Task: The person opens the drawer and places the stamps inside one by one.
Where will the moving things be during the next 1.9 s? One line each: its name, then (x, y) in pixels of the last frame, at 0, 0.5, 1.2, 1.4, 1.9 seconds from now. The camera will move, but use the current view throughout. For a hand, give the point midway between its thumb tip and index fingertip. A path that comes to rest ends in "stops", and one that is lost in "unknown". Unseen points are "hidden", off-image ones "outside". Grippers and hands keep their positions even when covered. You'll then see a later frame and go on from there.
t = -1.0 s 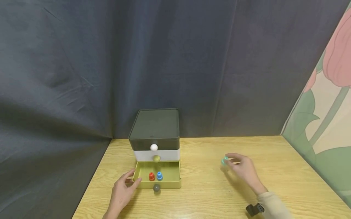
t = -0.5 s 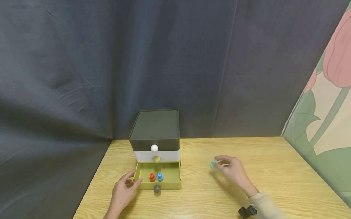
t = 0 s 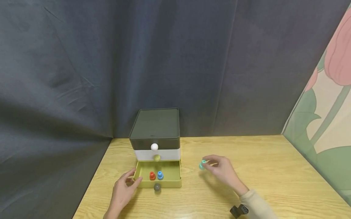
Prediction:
teal stamp: (202, 165) (197, 166) (187, 166) (183, 167) (174, 168)
right hand: (207, 162) (200, 163) (190, 164) (187, 165) (176, 167)

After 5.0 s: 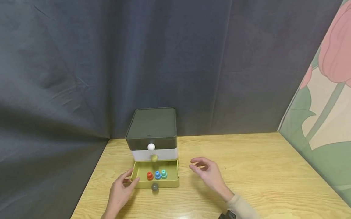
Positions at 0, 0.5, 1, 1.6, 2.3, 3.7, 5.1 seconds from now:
olive green drawer with dark knob: (156, 180) (156, 180) (156, 180) (156, 180) (156, 180) (157, 171) (157, 163)
left hand: (139, 173) (139, 173) (139, 174) (138, 173) (158, 189) (160, 177) (160, 168)
right hand: (194, 164) (210, 162) (223, 162) (235, 163) (234, 164) stops

